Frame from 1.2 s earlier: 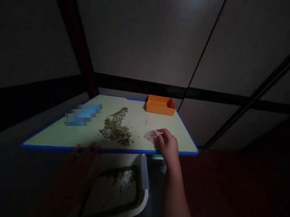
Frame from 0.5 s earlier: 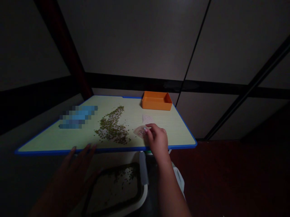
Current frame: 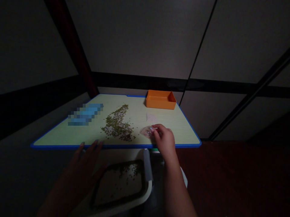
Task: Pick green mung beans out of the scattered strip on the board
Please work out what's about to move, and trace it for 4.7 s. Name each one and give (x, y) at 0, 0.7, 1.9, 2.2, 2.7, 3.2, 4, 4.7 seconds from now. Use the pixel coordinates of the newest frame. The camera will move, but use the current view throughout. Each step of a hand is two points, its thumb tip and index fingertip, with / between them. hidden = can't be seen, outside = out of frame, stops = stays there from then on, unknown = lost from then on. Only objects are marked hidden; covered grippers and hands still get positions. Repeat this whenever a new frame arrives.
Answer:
clear plastic protractor: (147, 131) (143, 134) (145, 134) (142, 135) (140, 135) (139, 134) (147, 134) (144, 128)
left hand: (103, 167)/(109, 154) (103, 165)/(107, 146) (105, 165)/(102, 145) stops
right hand: (153, 130)/(151, 129) (149, 131)/(147, 131) (150, 132)/(148, 132) (147, 133)/(145, 133) (146, 132)/(144, 133) (144, 131)/(142, 132) (153, 133)/(155, 137) (147, 130)/(145, 130)

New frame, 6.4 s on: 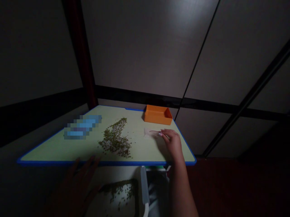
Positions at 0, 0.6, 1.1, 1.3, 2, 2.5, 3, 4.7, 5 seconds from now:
clear plastic protractor: (155, 133) (134, 122) (130, 130) (128, 134) (135, 140) (137, 134) (134, 135) (174, 116) (174, 116)
left hand: (96, 184)/(99, 162) (102, 181)/(101, 163) (102, 187)/(100, 164) (101, 186)/(98, 164) (98, 184)/(100, 163) (97, 181)/(95, 162) (89, 188)/(93, 183) (106, 178)/(100, 185) (107, 177)/(102, 178)
right hand: (161, 134)/(158, 134) (139, 120)/(140, 123) unknown

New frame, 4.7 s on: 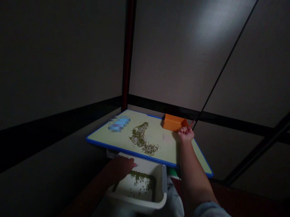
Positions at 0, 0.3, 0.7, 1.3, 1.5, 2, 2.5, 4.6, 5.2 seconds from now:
left hand: (134, 164)/(128, 168) (134, 163)/(130, 163) (137, 167)/(142, 147) (135, 164)/(138, 144) (137, 163)/(139, 142) (138, 132)/(139, 118) (134, 116)/(138, 111) (135, 114)/(137, 108) (136, 116)/(136, 106)

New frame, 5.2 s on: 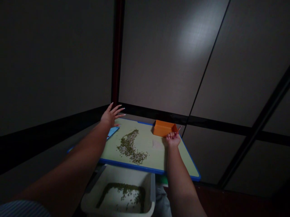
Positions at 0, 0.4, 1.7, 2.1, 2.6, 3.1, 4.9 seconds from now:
clear plastic protractor: (179, 130) (179, 130) (156, 149) (156, 153) (154, 148) (153, 151) (155, 162)
left hand: (125, 125)/(125, 115) (131, 123)/(132, 113) (117, 175)/(113, 156) stops

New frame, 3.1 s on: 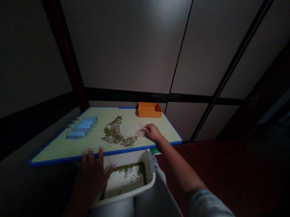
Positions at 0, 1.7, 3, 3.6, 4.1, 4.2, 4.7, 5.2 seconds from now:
clear plastic protractor: (141, 133) (145, 141) (142, 135) (148, 137) (146, 140) (146, 140) (145, 139) (146, 141)
right hand: (144, 129)/(144, 132) (148, 137)/(152, 142) (146, 132)/(147, 135) (151, 132)/(152, 136) (149, 135)/(152, 139) (148, 136)/(151, 141) (149, 134)/(152, 139) (149, 136)/(152, 141)

